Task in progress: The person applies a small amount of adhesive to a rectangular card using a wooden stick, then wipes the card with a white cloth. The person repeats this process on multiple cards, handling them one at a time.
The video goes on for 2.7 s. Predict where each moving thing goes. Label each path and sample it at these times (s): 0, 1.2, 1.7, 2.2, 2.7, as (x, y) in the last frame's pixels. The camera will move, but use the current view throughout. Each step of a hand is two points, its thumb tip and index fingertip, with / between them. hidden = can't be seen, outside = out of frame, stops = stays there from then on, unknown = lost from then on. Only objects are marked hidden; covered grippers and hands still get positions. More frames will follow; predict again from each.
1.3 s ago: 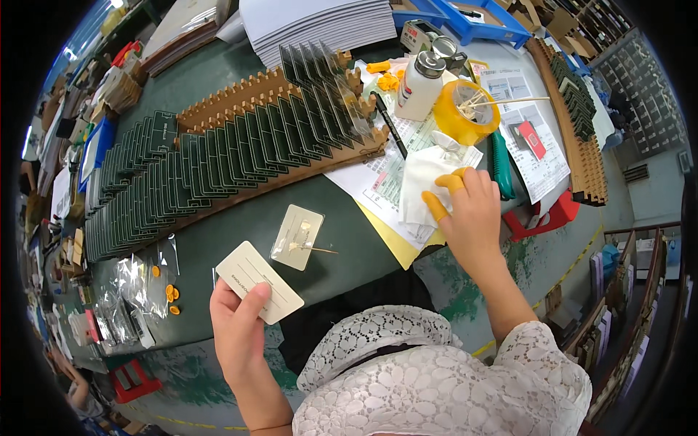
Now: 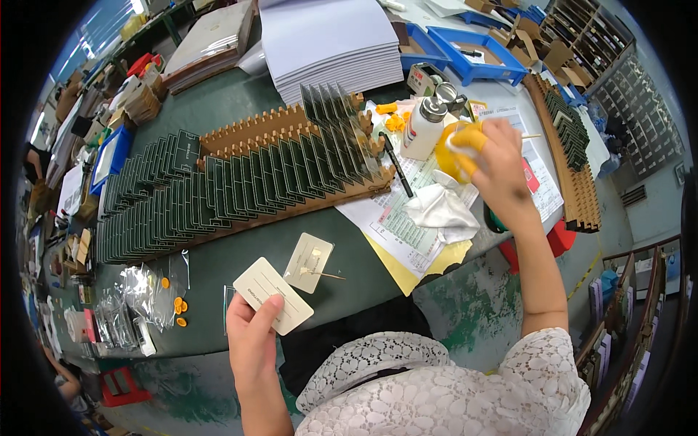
cream printed card: (273, 295) (277, 276) (270, 273) (270, 270) (233, 264)
white cloth: (442, 211) (373, 238) (384, 231) (381, 238) (351, 271)
left hand: (274, 297)/(267, 276) (282, 273)/(272, 249) (273, 270)/(265, 249) (273, 266)/(266, 246) (238, 255)/(227, 250)
right hand: (459, 159)/(459, 145) (382, 289)/(373, 280) (389, 277)/(387, 272) (386, 280)/(374, 283) (359, 276)/(338, 262)

